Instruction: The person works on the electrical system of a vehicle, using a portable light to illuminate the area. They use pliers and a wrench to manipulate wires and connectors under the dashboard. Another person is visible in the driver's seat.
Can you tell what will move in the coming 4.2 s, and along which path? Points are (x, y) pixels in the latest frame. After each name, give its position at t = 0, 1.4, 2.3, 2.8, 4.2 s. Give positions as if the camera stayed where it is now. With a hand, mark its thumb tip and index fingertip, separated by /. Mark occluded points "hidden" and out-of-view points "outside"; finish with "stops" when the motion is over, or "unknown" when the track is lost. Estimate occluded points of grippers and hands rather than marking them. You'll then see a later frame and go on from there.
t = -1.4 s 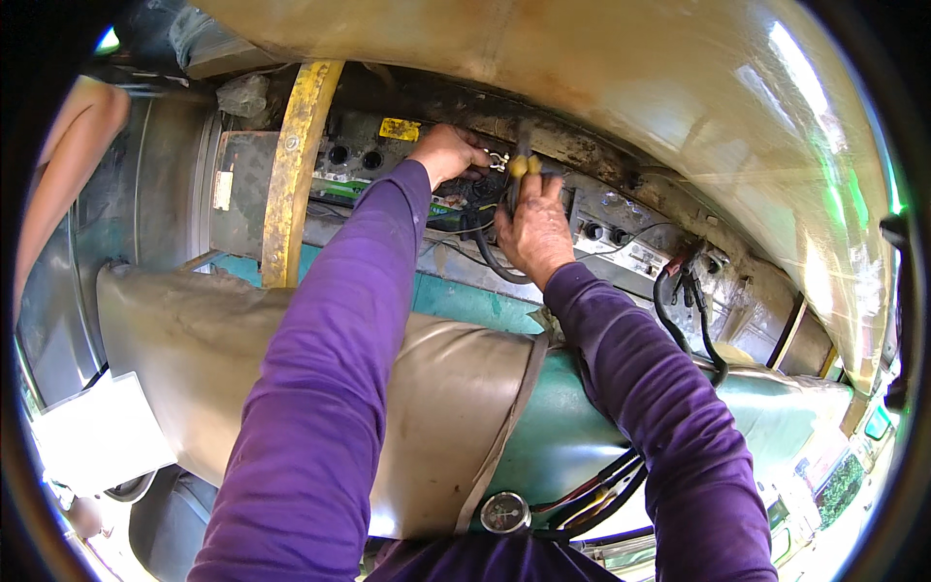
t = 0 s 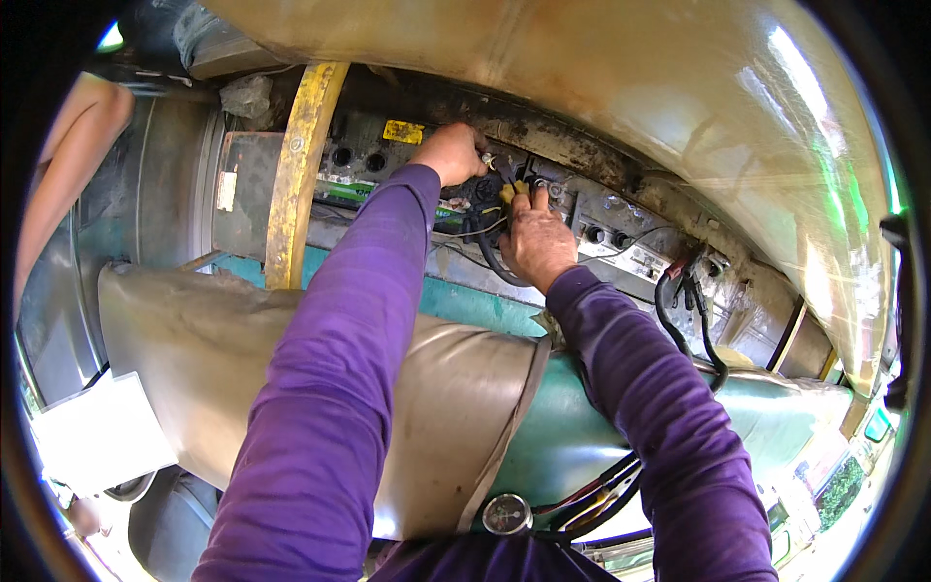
yellow-handled pliers with dark jaws: (512, 186) (533, 164) (530, 155) (530, 151) (718, 436)
right hand: (508, 229)/(524, 201) (525, 206)/(545, 185) (521, 184)/(539, 173) (521, 181)/(539, 170) (693, 446)/(716, 433)

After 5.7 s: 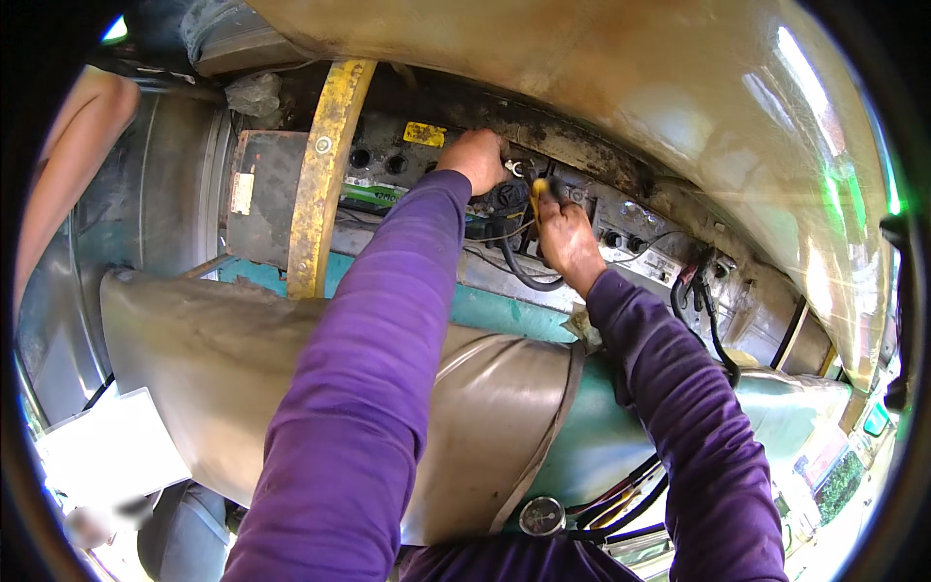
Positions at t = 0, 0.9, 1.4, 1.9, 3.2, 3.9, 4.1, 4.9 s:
yellow-handled needle-nose pliers: (540, 189) (533, 198) (540, 195) (717, 283) (621, 493) stops
silver combination wrench: hidden hidden hidden hidden (622, 526) (602, 413) (615, 418) (633, 450)
left hand: (504, 178)/(499, 156) (505, 177)/(498, 157) (505, 177)/(499, 156) (503, 178)/(501, 150) (448, 522)/(443, 524) (322, 501)/(298, 493) (360, 501)/(345, 492) (417, 440)/(413, 433)
right hand: (537, 198)/(546, 199) (535, 206)/(537, 207) (544, 200)/(548, 209) (708, 331)/(715, 306) (654, 523)/(662, 521) (605, 427)/(606, 421) (611, 429)/(616, 420) (622, 459)/(628, 451)

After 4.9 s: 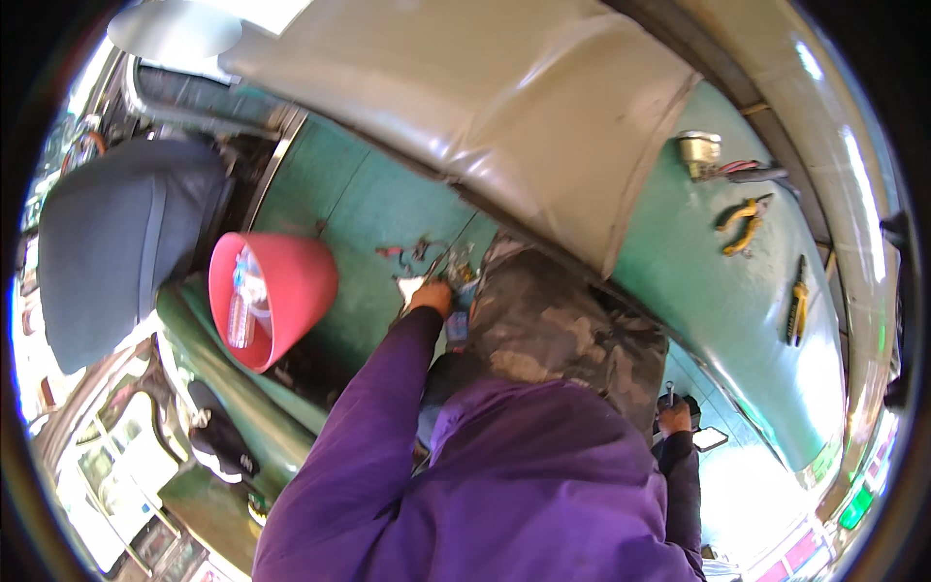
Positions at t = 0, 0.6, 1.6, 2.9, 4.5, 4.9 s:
silver combination wrench: (671, 397) (804, 381) (658, 66) (652, 58) (637, 59) (636, 61)
gray steel combination wrench: (433, 271) (364, 211) (633, 51) (657, 68) hidden hidden
left hand: (444, 298)/(442, 291) (368, 245)/(379, 270) (631, 54)/(616, 52) (663, 41)/(668, 57) (638, 73)/(625, 61) (639, 72)/(624, 60)
right hand: (655, 409)/(662, 404) (785, 389)/(777, 366) (662, 71)/(665, 79) (678, 49)/(667, 49) (648, 67)/(643, 71) (642, 67)/(642, 73)

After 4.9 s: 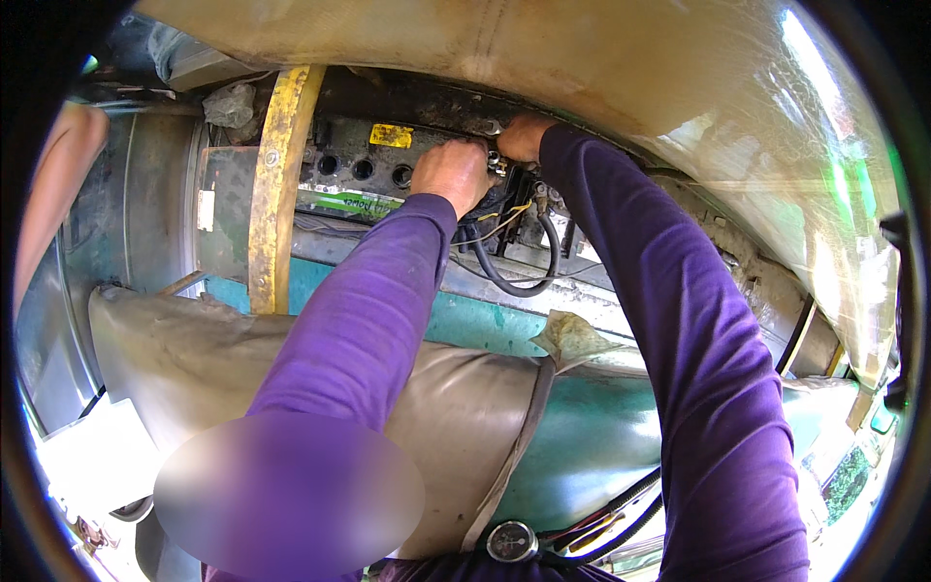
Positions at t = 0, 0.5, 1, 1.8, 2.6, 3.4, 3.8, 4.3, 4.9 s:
silver combination wrench: (493, 132) (488, 132) (523, 150) (524, 159) stops
right hand: (502, 154)/(508, 150) (504, 155)/(511, 153) (556, 160)/(530, 145) (553, 169)/(537, 155) (559, 171)/(543, 154) (559, 166)/(541, 157) (498, 145)/(504, 149) (551, 180)/(541, 169) (555, 177)/(544, 162)

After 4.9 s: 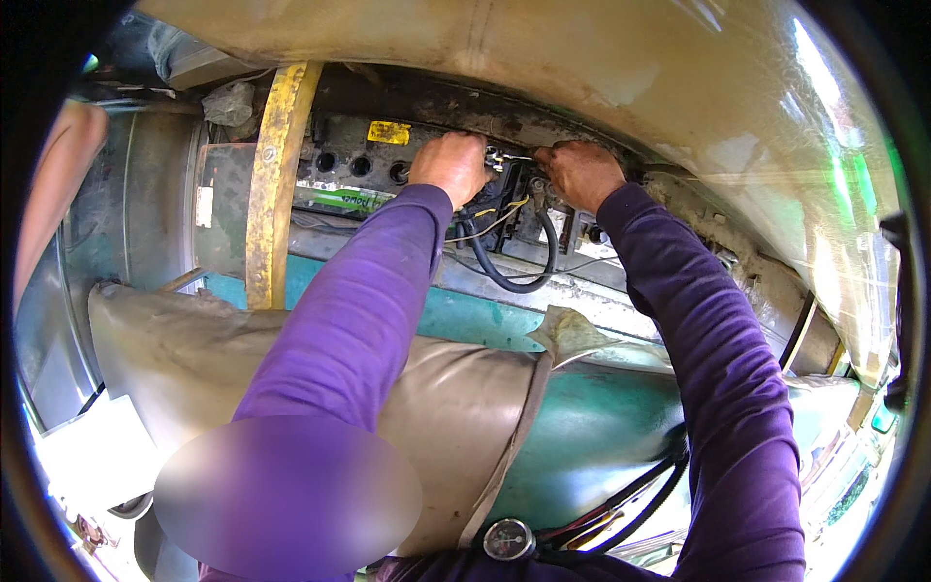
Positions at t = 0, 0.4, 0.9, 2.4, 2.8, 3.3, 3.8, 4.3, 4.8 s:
right hand: (553, 173)/(541, 158) (495, 151)/(500, 157) (552, 173)/(542, 162) (553, 169)/(550, 167) (501, 154)/(504, 158) (516, 163)/(516, 163) (550, 171)/(547, 167) (531, 166)/(530, 159) (547, 164)/(545, 160)

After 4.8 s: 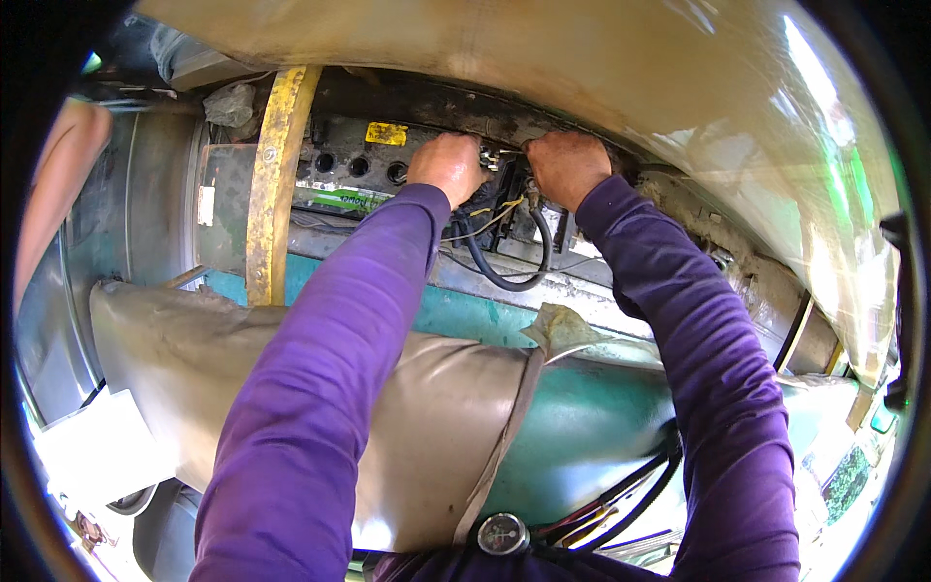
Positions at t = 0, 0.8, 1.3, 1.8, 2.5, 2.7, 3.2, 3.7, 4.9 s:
silver combination wrench: (514, 151) (512, 153) (512, 154) (494, 153) (509, 152) (513, 152) (512, 153) (510, 154) hidden
right hand: (543, 164)/(540, 160) (486, 150)/(490, 146) (547, 165)/(536, 154) (518, 153)/(519, 152) (499, 155)/(501, 153) (546, 160)/(540, 156) (486, 176)/(491, 176) (544, 169)/(533, 160) (491, 164)/(495, 166)

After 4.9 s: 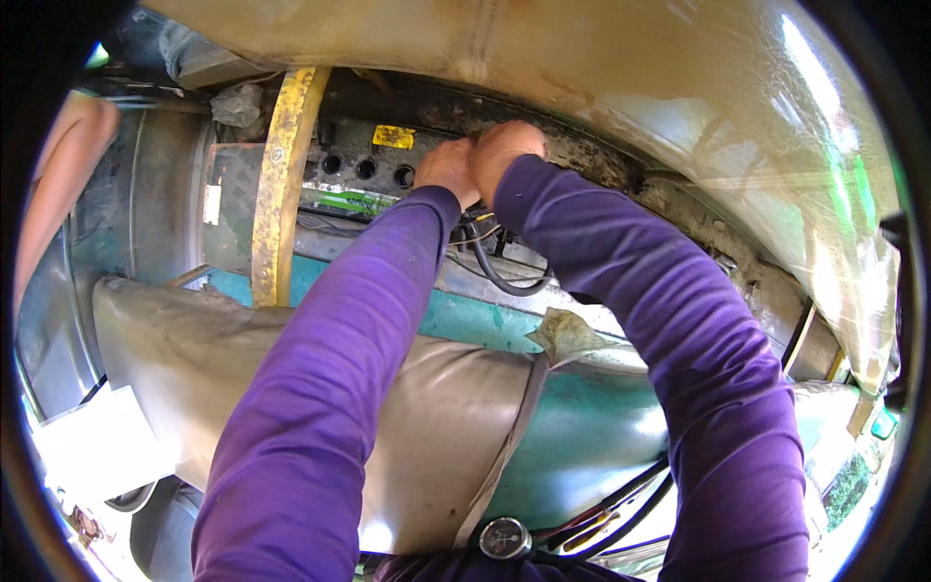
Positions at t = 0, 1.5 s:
right hand: (497, 169)/(501, 171) (544, 167)/(538, 161)

